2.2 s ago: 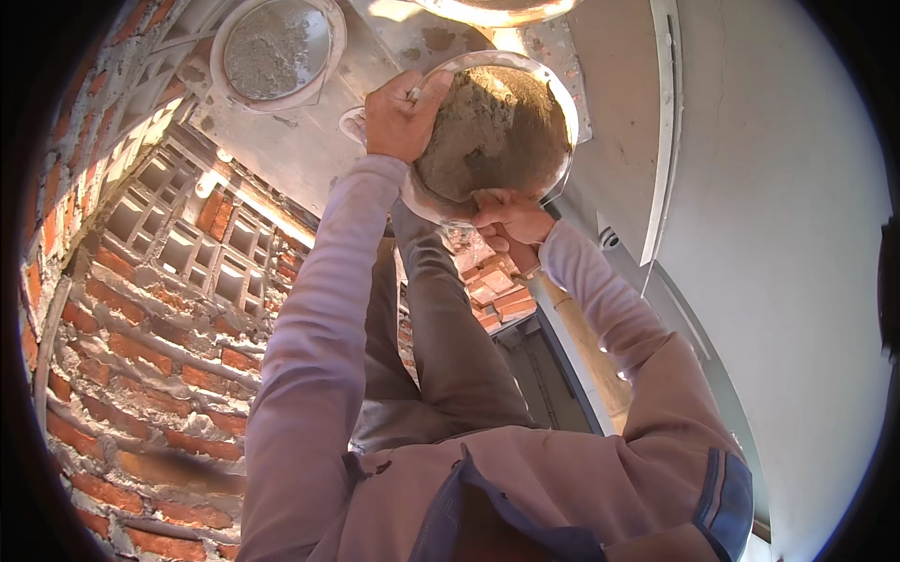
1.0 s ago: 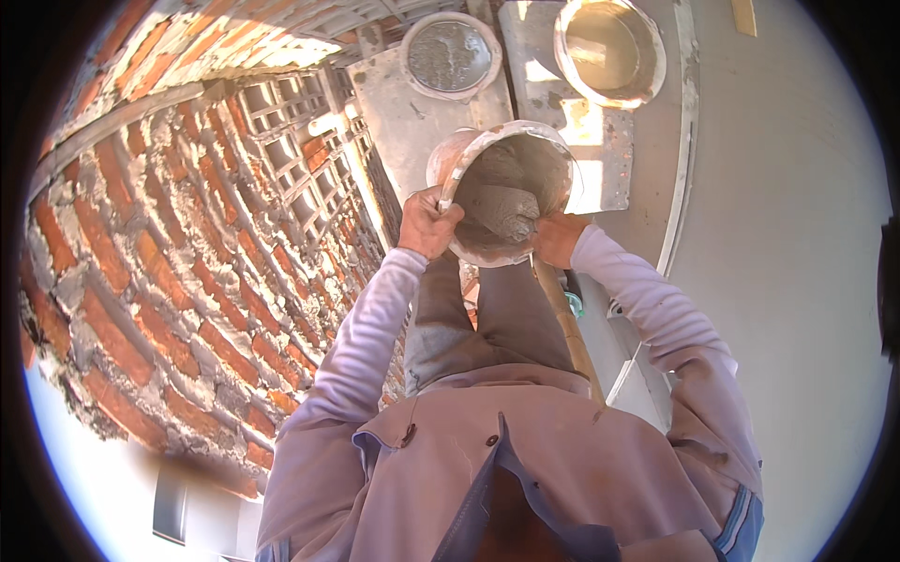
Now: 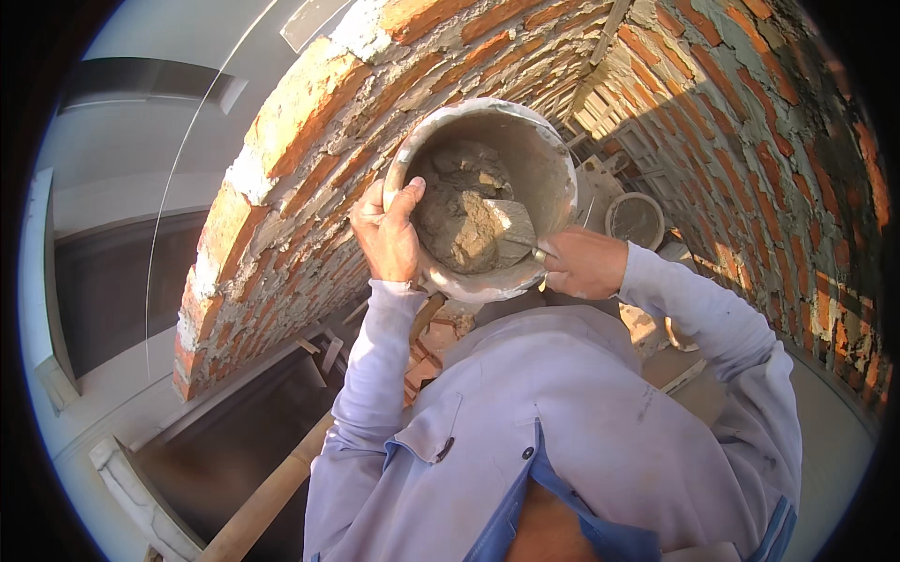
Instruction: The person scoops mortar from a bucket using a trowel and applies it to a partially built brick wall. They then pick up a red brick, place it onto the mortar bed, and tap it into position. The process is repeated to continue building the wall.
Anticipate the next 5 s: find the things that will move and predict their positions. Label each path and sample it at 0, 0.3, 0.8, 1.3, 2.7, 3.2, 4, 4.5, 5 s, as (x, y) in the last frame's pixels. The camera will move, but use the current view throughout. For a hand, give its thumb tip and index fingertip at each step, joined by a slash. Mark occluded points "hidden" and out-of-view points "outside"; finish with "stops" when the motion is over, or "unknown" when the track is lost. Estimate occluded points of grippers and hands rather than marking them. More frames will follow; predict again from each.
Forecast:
white-rimmed mortar bucket: (478, 200) (470, 202) (467, 211) (476, 221) (461, 234) (415, 264) (470, 253) (464, 237) (456, 227)
wooden-handled steel trowel: (509, 236) (514, 236) (543, 156) outside (497, 11) (469, 181) (514, 210) (506, 185) (486, 244)
left hand: (417, 183)/(406, 205) (408, 212)/(411, 226) (420, 247)/(414, 238) (451, 265)/(442, 259) (430, 283)/(421, 282) (376, 302)/(371, 299) (428, 276)/(418, 287) (438, 259)/(428, 278) (429, 251)/(430, 270)
right hand: (551, 272)/(560, 263) (570, 268)/(580, 255) (621, 152)/(618, 145) outside (522, 40)/(513, 64) (535, 223)/(544, 208) (567, 247)/(576, 240) (572, 203)/(574, 193) (535, 253)/(548, 244)

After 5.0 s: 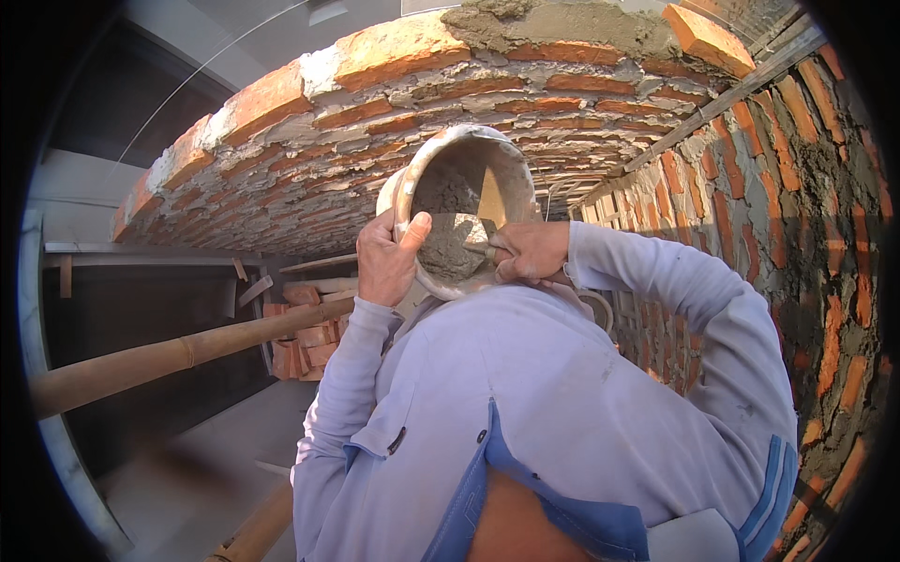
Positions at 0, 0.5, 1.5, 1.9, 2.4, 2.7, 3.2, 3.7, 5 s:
white-rimmed mortar bucket: (460, 209) (428, 205) (424, 220) (425, 239) (444, 254) (433, 244) (440, 229) (450, 234) (431, 206)
wooden-handled steel trowel: (471, 242) (486, 142) (508, 56) (577, 74) (453, 38) (491, 35) (652, 52) (606, 37) (497, 151)
left hand: (428, 213)/(415, 233) (359, 211)/(372, 230) (367, 225)/(374, 234) (379, 258)/(378, 274) (407, 270)/(394, 280) (395, 258)/(379, 271) (401, 246)/(386, 255) (411, 248)/(398, 255) (389, 205)/(393, 207)
right hand: (506, 272)/(521, 270) (547, 164)/(553, 161) (539, 97)/(559, 99) (614, 107)/(603, 139) (494, 36)/(507, 81) (519, 52)/(562, 77) (693, 75)/(710, 106) (656, 38)/(653, 78) (553, 212)/(544, 183)

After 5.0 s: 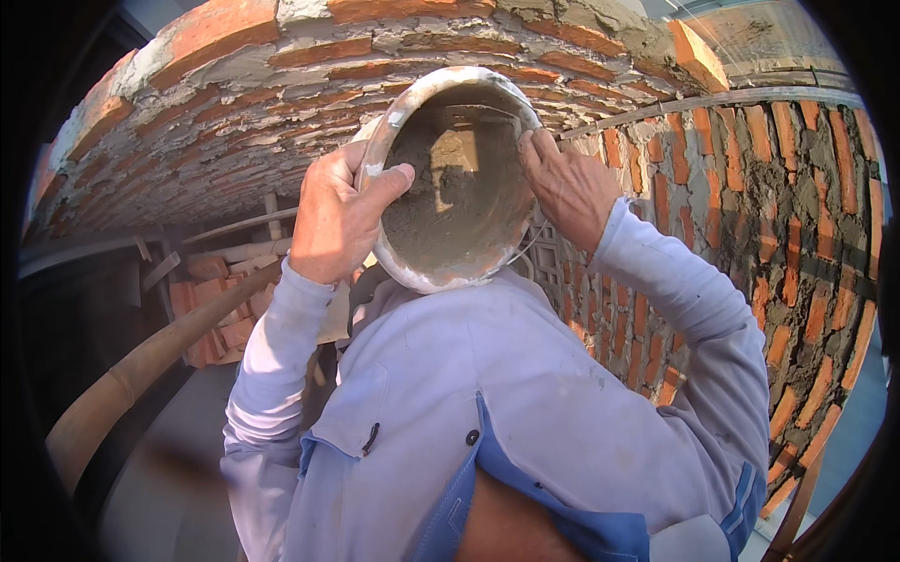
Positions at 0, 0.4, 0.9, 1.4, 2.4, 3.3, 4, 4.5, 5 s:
white-rimmed mortar bucket: (450, 178) (473, 183) (494, 188) (460, 156) (439, 132) (437, 182) (449, 179) (457, 163) (534, 168)
wooden-handled steel trowel: (495, 121) (507, 135) (494, 204) (521, 171) outside (588, 38) outside (696, 50) (545, 167)
left hand: (399, 173)/(396, 175) (441, 165)/(438, 143) (472, 164)/(455, 153) (377, 128)/(385, 130) (385, 108)/(378, 133) (386, 169)/(378, 197) (412, 171)/(390, 190) (420, 141)/(404, 160) (510, 136)/(469, 147)
right hand: (547, 190)/(542, 161) (563, 194)/(562, 172) (551, 237)/(554, 219) (593, 190)/(600, 189) (623, 10)/(639, 46) (617, 95)/(623, 93) (619, 4)/outside (714, 118)/(723, 92) (572, 229)/(582, 198)

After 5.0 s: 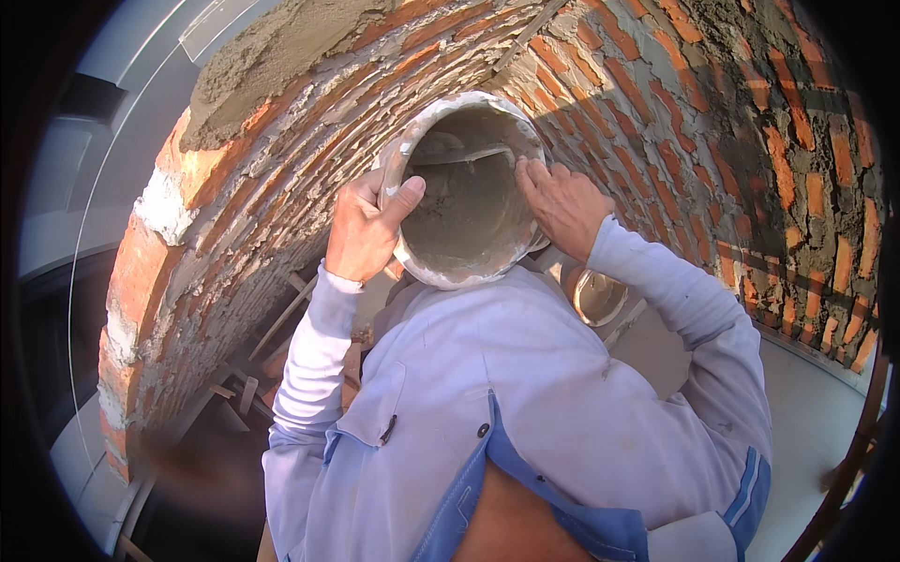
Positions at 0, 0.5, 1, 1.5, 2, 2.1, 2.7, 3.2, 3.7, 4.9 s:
white-rimmed mortar bucket: (463, 188) (517, 216) (494, 186) (463, 180) (453, 157) (450, 157) (407, 192) (413, 240) (551, 311) (544, 322)
wooden-handled steel trowel: (481, 155) (512, 180) (490, 188) outside (439, 4) outside (428, 9) (463, 192) (530, 342) (529, 317)
left hand: (418, 178)/(393, 212) (485, 186)/(465, 193) (419, 165)/(408, 198) (375, 194)/(385, 213) (362, 175)/(371, 176) (360, 176)/(369, 174) (330, 207)/(338, 204) (367, 228)/(370, 221) (527, 271)/(526, 265) (493, 259)/(504, 265)
right hand: (543, 197)/(535, 161) (558, 223)/(561, 209) (569, 213)/(584, 213) outside (517, 48)/(525, 39) (512, 33)/(522, 26) (470, 59)/(457, 83) (487, 284)/(492, 278) (521, 379)/(517, 385) (405, 281)/(392, 283)

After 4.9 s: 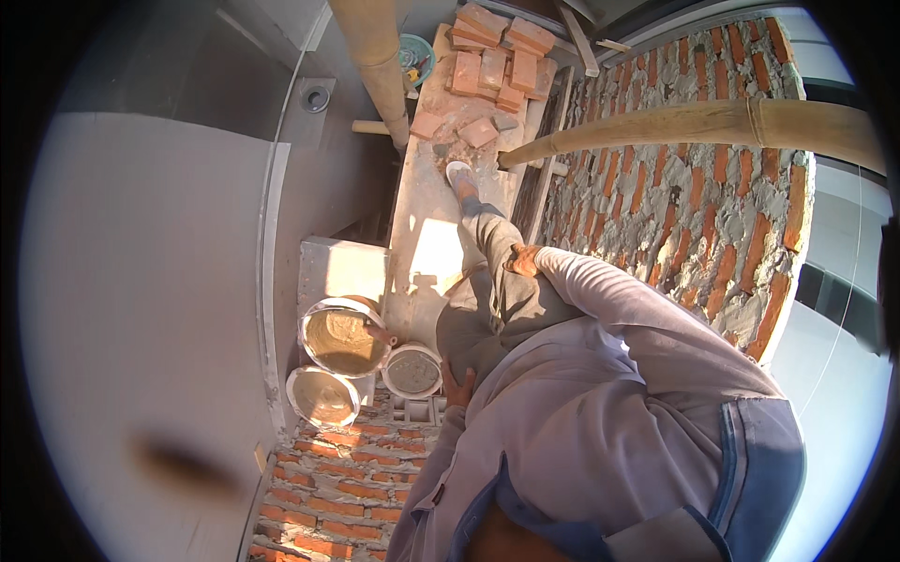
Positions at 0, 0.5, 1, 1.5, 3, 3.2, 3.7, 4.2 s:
wooden-handled steel trowel: (368, 330) hidden hidden hidden (341, 300) (314, 357) (428, 469) (471, 476)
red clay brick: (465, 73) (465, 73) (468, 65) (465, 94) (661, 550) outside (682, 530) (662, 540)
left hand: (463, 365)/(436, 355) (436, 56)/(371, 10) (449, 38)/(442, 9) (447, 22)/outside (676, 538)/(683, 522) outside/(732, 560) (679, 525)/(689, 524) (659, 525)/(671, 528)
right hand: (506, 275)/(508, 256) (467, 148)/(483, 134) (448, 93)/(480, 83) (480, 105)/(464, 114) (336, 292)/(343, 293) (330, 327)/(334, 321) (438, 447)/(439, 439) (467, 471)/(464, 457)

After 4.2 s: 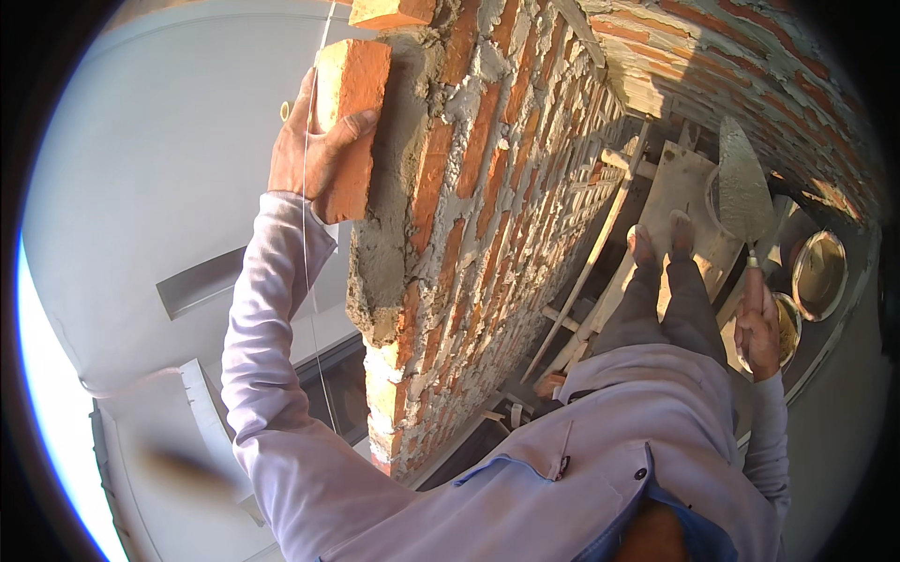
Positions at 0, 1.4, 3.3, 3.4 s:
wooden-handled steel trowel: (745, 204) (662, 138) outside outside
red clay brick: (347, 129) (357, 158) (372, 155) (369, 153)
left hand: (374, 118)/(318, 74) (384, 143)/(327, 94) (368, 155)/(322, 107) (363, 167)/(322, 118)
right hand: (746, 315)/(742, 279) (726, 243)/(735, 228) (721, 55)/outside (670, 17)/outside

